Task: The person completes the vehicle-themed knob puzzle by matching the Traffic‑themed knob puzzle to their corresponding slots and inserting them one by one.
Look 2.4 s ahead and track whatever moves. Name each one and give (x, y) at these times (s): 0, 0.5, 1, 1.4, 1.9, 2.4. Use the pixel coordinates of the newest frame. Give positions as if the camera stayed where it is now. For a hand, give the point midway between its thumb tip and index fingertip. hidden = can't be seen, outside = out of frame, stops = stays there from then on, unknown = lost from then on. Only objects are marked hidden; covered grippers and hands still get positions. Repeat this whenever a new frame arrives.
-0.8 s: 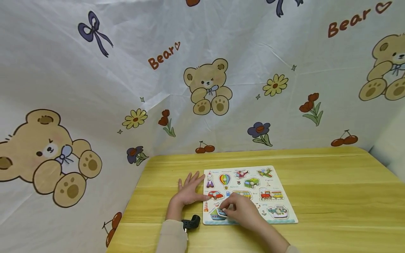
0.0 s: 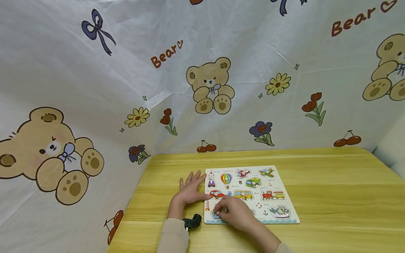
right hand: (218, 215) (218, 215) (218, 215) (218, 216) (218, 215) (223, 204)

